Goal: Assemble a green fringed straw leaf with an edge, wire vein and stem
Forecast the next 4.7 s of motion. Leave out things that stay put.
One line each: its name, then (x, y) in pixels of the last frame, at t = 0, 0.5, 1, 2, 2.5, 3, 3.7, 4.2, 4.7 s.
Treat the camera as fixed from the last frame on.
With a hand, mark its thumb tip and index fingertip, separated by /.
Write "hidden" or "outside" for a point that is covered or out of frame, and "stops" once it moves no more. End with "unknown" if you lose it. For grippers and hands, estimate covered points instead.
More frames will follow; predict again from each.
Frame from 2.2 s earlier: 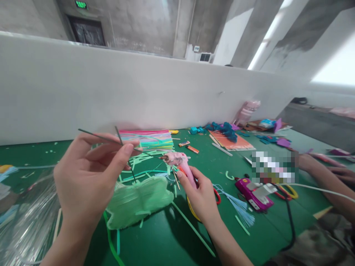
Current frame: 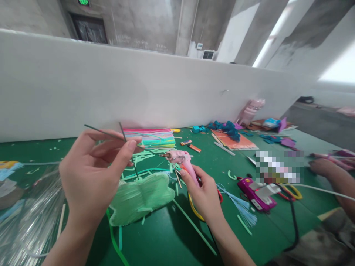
pink hot glue gun: (185, 162) (185, 162) (186, 162) (185, 162) (184, 162) (184, 162) (206, 156) (187, 164) (187, 165)
long dark green wire: (123, 140) (123, 140) (124, 140) (125, 140) (125, 141) (126, 141) (131, 142) stops
right hand: (182, 171)/(181, 170) (182, 171)/(181, 170) (180, 172)/(180, 171) (179, 173)/(181, 171) (179, 173)/(180, 171) (178, 172)/(180, 171) (203, 160)/(204, 164) (184, 174)/(187, 174) (183, 174)/(187, 174)

